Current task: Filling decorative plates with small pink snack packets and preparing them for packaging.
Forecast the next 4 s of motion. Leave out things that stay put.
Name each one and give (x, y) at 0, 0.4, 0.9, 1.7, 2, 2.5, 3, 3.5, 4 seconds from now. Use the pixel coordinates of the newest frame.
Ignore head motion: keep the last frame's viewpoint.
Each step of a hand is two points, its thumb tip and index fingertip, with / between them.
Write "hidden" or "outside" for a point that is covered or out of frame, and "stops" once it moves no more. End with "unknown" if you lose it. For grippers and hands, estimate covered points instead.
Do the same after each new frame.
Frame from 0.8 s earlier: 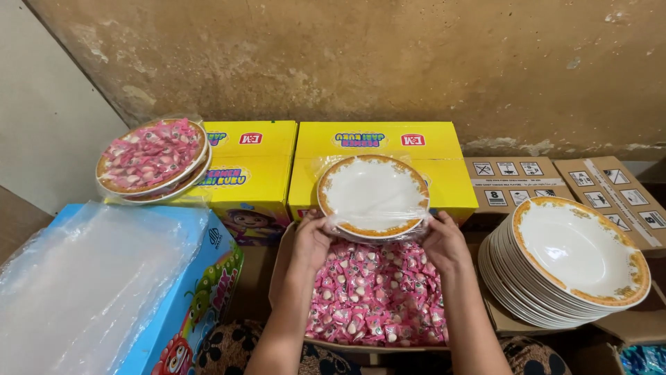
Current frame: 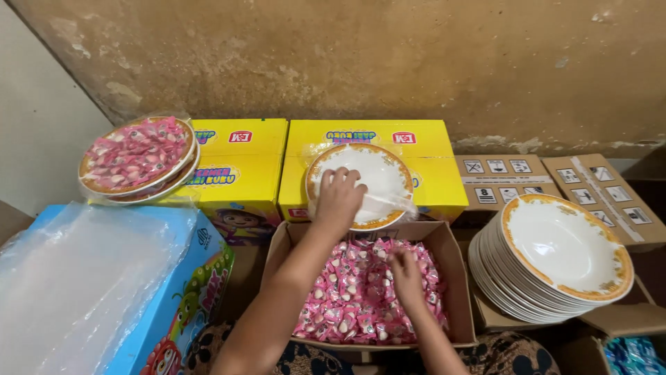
small bunch of pink snack packets: hidden hidden hidden (388, 273) (389, 271) (382, 220) (348, 204) stops
small bunch of pink snack packets: hidden hidden hidden (323, 272) (324, 273) (325, 274) (323, 276) (325, 278) (351, 234)
left hand: (360, 201)/(363, 196) (358, 262)/(365, 248) (339, 308)/(339, 290) (322, 271)/(319, 262) (327, 277)/(322, 265) (326, 277)/(326, 264) (322, 277)/(323, 268) (324, 279)/(322, 271) (345, 239)/(351, 232)
right hand: (386, 257)/(387, 252) (368, 324)/(360, 300) (378, 296)/(372, 291) (378, 281)/(382, 265) (380, 280)/(382, 264) (378, 231)/(379, 221) (374, 279)/(373, 269) (377, 303)/(372, 293) (382, 283)/(380, 274)

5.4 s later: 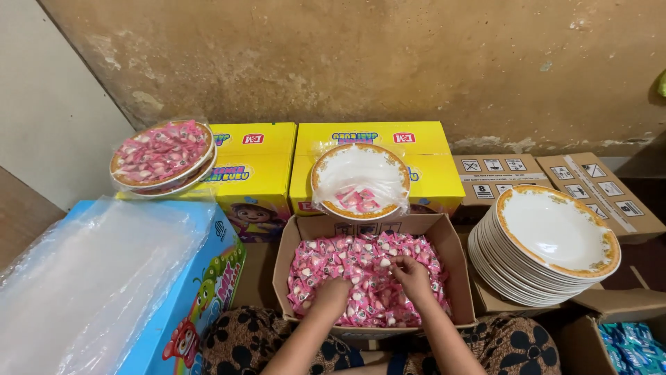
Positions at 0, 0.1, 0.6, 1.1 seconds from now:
small bunch of pink snack packets: (393, 265) (393, 264) (369, 228) (367, 200)
left hand: (343, 299)/(350, 301) (346, 288)/(352, 294) (334, 259)/(333, 254) (333, 263)/(334, 257)
right hand: (392, 267)/(389, 263) (391, 267)/(389, 262) (378, 234)/(376, 228) (355, 219)/(358, 210)

